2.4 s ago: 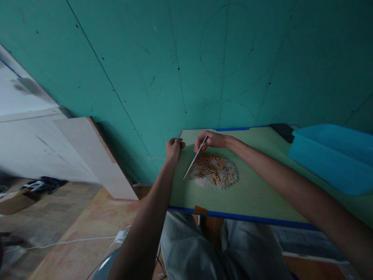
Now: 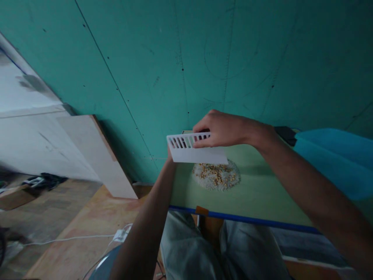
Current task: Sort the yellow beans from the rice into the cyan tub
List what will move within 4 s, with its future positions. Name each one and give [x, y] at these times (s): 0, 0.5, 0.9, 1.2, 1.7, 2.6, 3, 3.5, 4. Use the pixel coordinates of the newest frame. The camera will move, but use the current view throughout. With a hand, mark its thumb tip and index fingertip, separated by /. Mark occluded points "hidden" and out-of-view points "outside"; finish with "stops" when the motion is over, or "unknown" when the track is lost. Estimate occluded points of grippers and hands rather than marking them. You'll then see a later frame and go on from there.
white slotted plastic scraper: [196, 149] [192, 167] [193, 177] [194, 176] [199, 172] [201, 180] [204, 175] [220, 183] [222, 175]
right hand: [196, 143]/[200, 145] [188, 152]/[187, 155] [193, 162]/[179, 154] [195, 165]/[189, 168] [201, 160]/[194, 161] [200, 169]/[193, 172] [205, 170]/[197, 173] [225, 180]/[209, 171] [232, 169]/[220, 162]

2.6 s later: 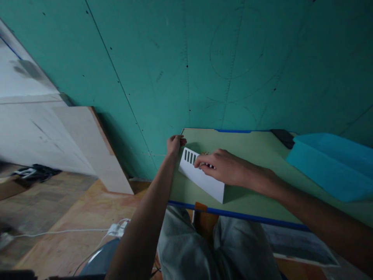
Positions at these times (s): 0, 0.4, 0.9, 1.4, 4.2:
white slotted plastic scraper: [202, 176] [205, 172] [220, 180] [223, 172] [244, 148]
cyan plastic tub: [333, 164] [333, 164] [333, 164] [333, 164] outside
left hand: [180, 137]/[183, 136] [180, 137]/[183, 136] [180, 137]/[183, 136] [180, 137]/[184, 136] [124, 258]/[132, 216]
right hand: [202, 165]/[194, 168] [207, 167]/[198, 169] [225, 177]/[210, 167] [233, 167]/[221, 160] [250, 145]/[250, 142]

